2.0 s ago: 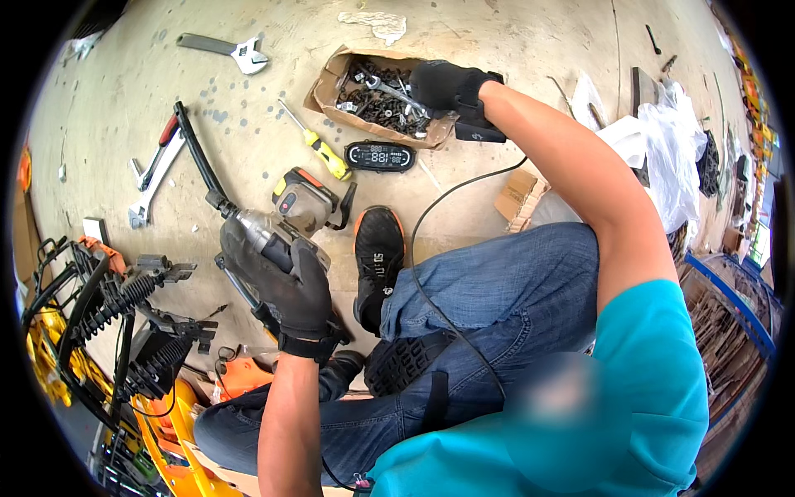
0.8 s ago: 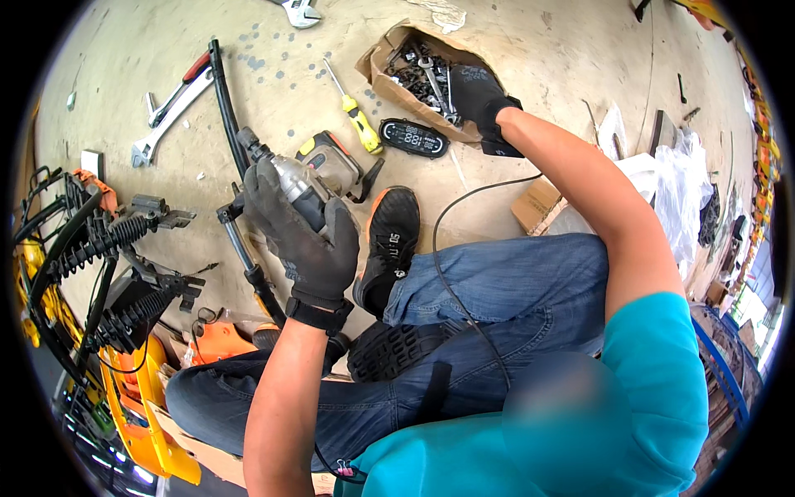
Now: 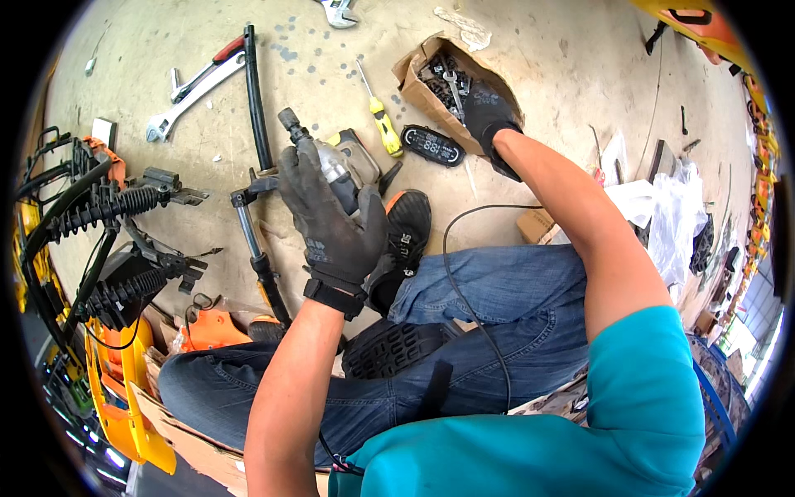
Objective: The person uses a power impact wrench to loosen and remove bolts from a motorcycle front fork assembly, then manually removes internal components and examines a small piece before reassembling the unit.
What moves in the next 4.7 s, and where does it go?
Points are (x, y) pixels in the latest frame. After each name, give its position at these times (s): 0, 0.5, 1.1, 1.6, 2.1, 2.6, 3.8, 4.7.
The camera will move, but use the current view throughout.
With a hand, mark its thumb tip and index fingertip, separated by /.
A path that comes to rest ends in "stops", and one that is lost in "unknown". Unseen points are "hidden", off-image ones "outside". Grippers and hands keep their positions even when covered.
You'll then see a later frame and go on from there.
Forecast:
cordless impact wrench: (333, 171) (334, 170) (357, 195) (368, 199) (364, 194) (363, 198) (405, 135) (371, 132)
metal driver bit: hidden hidden (345, 141) (355, 145) (350, 144) (352, 147) (357, 40) (277, 52)
left hand: (366, 192)/(308, 146) (375, 183)/(310, 144) (413, 228)/(372, 198) (420, 231)/(386, 196) (416, 232)/(382, 197) (414, 230)/(378, 200) (310, 149)/(289, 138) (251, 167)/(263, 185)
right hand: (474, 96)/(474, 92) (467, 76)/(465, 78) (344, 116)/(336, 110) (353, 129)/(351, 119) (346, 125)/(352, 130) (346, 126)/(353, 135) (387, 151)/(373, 133) (348, 142)/(340, 125)

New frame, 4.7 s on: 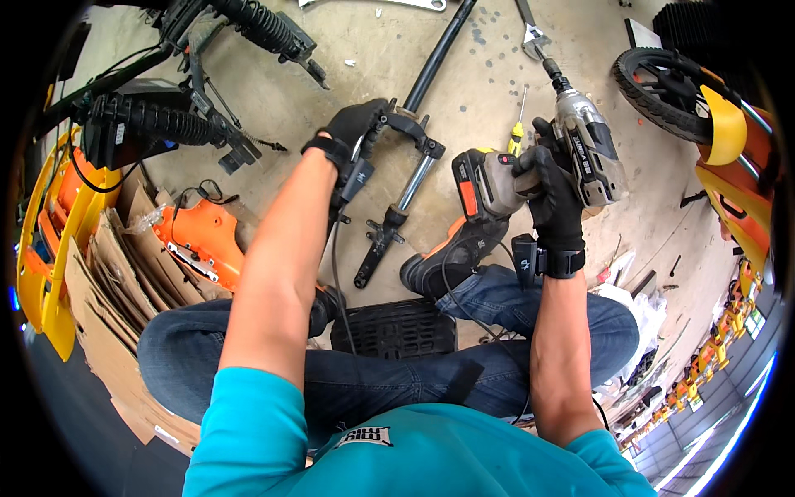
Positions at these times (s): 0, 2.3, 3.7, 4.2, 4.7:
cordless impact wrench: (559, 162) (475, 309) (449, 307) (442, 325) (428, 306)
black motorcycle front fork: (404, 122) (255, 249) (231, 281) (226, 271) (215, 282)
metal driver bit: (539, 52) (319, 273) (304, 281) (296, 300) (280, 289)
left hand: (387, 96)/(384, 120) (248, 245)/(241, 204) (196, 279)/(205, 238) (190, 273)/(203, 236) (182, 276)/(205, 259)
right hand: (541, 156)/(533, 136) (449, 337)/(443, 300) (433, 339)/(414, 299) (422, 350)/(411, 323) (410, 337)/(396, 307)

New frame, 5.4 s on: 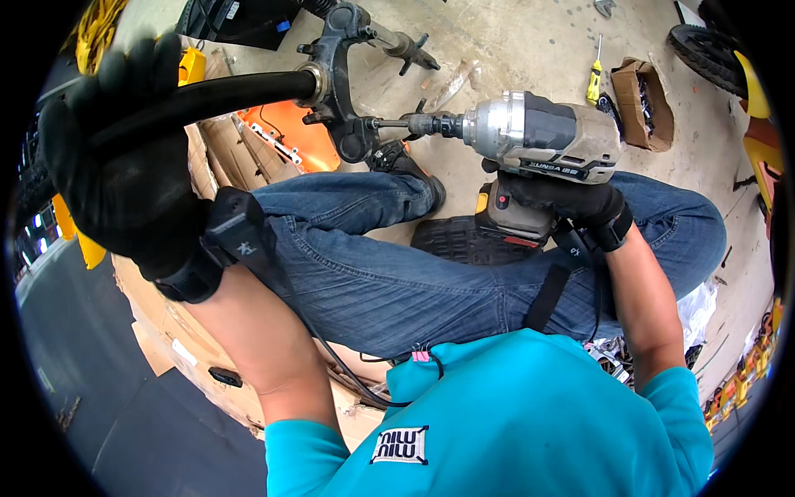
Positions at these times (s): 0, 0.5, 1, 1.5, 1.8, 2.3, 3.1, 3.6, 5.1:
cordless impact wrench: (540, 152) (541, 158) (543, 146) (544, 142) (542, 158) (535, 160) (542, 153) (544, 151) (559, 152)
black motorcycle front fork: (333, 84) (332, 79) (341, 71) (336, 72) (325, 68) (317, 62) (339, 65) stops
metal driver bit: (393, 123) (390, 124) (396, 119) (399, 116) (396, 121) (394, 124) (399, 120) (401, 118) (419, 116)
left hand: (69, 125)/(95, 85) (72, 88)/(104, 124) (69, 72)/(101, 103) (75, 69)/(115, 92) (73, 67)/(110, 94) (90, 72)/(124, 69) (248, 39)/(269, 7) (264, 46)/(287, 40) (268, 42)/(288, 40)
right hand: (518, 191)/(500, 155) (517, 191)/(508, 151) (517, 182)/(508, 151) (524, 168)/(511, 142) (521, 198)/(500, 154) (513, 195)/(496, 163) (516, 189)/(501, 155) (522, 188)/(503, 155) (536, 183)/(519, 152)

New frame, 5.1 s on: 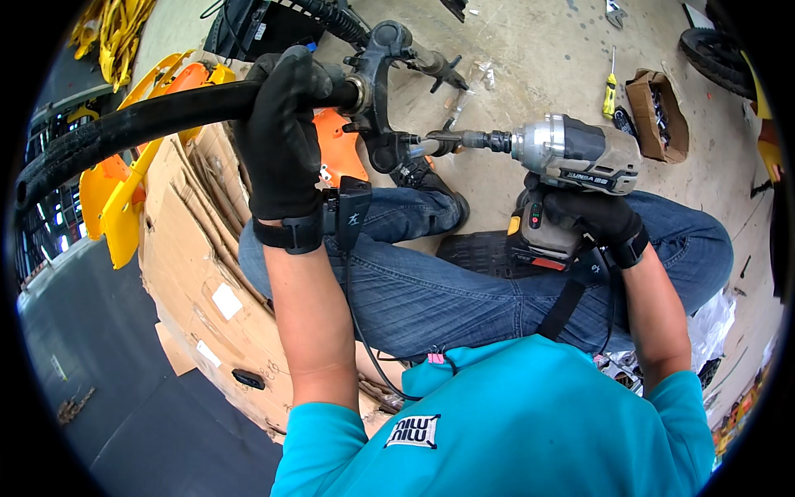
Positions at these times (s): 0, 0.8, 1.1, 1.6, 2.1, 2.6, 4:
cordless impact wrench: (571, 169) (572, 169) (568, 172) (571, 180) (575, 171) (566, 118) (572, 85)
metal driver bit: (441, 138) (434, 141) (431, 142) (431, 142) (439, 135) (508, 43) (563, 13)
left hand: (303, 74)/(321, 71) (317, 88)/(317, 58) (309, 85)/(316, 57) (312, 86)/(315, 59) (309, 91)/(312, 56) (306, 86)/(316, 57) (314, 81)/(312, 52)
right hand: (550, 199)/(534, 170) (553, 206)/(532, 172) (547, 208)/(529, 176) (542, 215)/(534, 178) (547, 208)/(537, 175) (541, 135)/(545, 117) (558, 127)/(566, 129)

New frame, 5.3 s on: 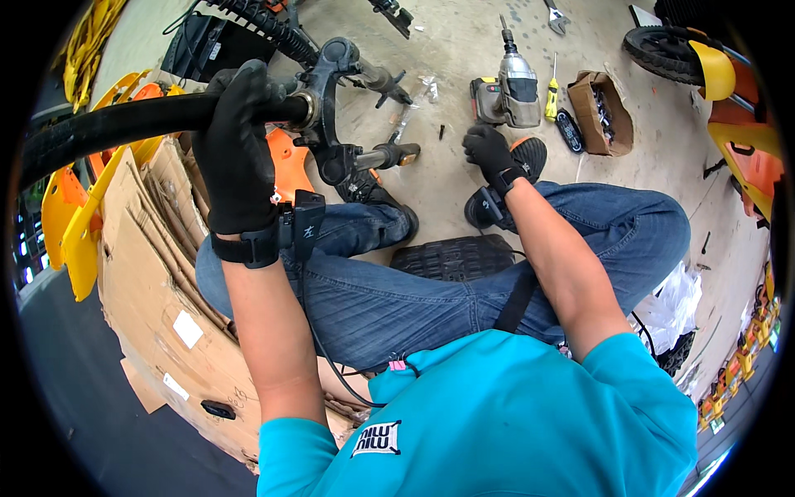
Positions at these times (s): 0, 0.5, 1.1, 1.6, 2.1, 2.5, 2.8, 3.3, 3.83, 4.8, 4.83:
cordless impact wrench: (514, 93) (521, 92) (515, 78) (498, 171) (494, 172) (493, 172) (491, 179) (489, 173) (493, 170) (500, 164) (501, 164)
metal driver bit: (503, 22) (510, 17) (421, 12) (175, 386) (255, 295) (271, 278) (309, 216) (311, 204) (320, 217) (335, 225) (335, 226)
left hand: (259, 98)/(257, 69) (257, 96)/(263, 70) (263, 81)/(271, 61) (245, 81)/(256, 71) (245, 90)/(257, 69) (252, 97)/(256, 69) (252, 96)/(256, 68) (242, 86)/(256, 72) (250, 77)/(261, 70) (243, 79)/(258, 69) (244, 80)/(259, 67)
right hand: (464, 137)/(467, 138) (492, 104)/(502, 88) (504, 91)/(494, 87) (486, 199)/(466, 175) (481, 198)/(461, 182) (478, 198)/(459, 178) (469, 208)/(453, 186) (472, 203)/(453, 174) (474, 201)/(459, 178) (482, 197)/(466, 171) (483, 196)/(467, 170)

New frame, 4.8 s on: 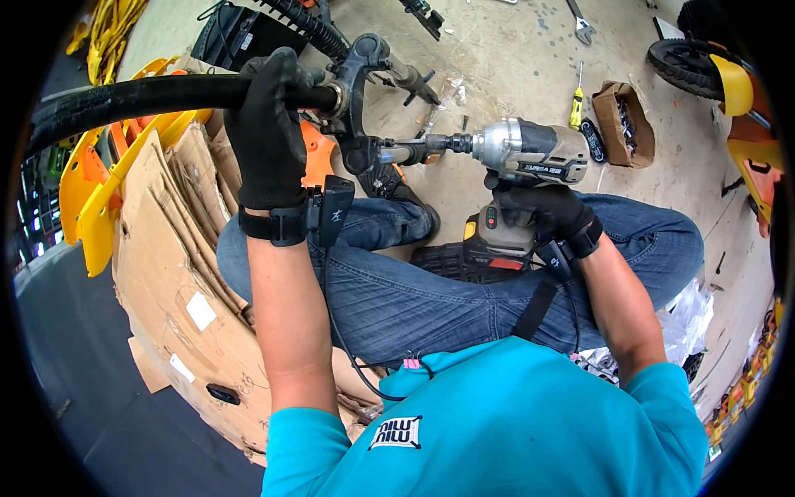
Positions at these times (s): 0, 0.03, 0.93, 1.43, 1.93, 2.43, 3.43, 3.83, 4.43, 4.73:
cordless impact wrench: (524, 168) (526, 168) (522, 125) (522, 120) (528, 107) (529, 102) (532, 109) (545, 109) (526, 114) (524, 111)
metal driver bit: (409, 143) (410, 142) (414, 63) (410, 64) (407, 62) (414, 61) (423, 64) (438, 67) (423, 69) (423, 66)
left hand: (281, 66)/(295, 58) (282, 67)/(296, 56) (294, 61)/(305, 68) (294, 70)/(306, 63) (296, 78)/(305, 70) (306, 55)/(301, 84) (302, 61)/(301, 86) (296, 61)/(297, 83) (298, 78)/(306, 76) (294, 70)/(307, 73)
right hand: (506, 198)/(491, 172) (507, 197)/(492, 171) (502, 140)/(479, 123) (503, 141)/(482, 120) (503, 133)/(494, 109) (510, 123)/(493, 110) (518, 127)/(499, 115) (533, 129)/(511, 112) (515, 132)/(492, 117) (513, 129)/(490, 115)

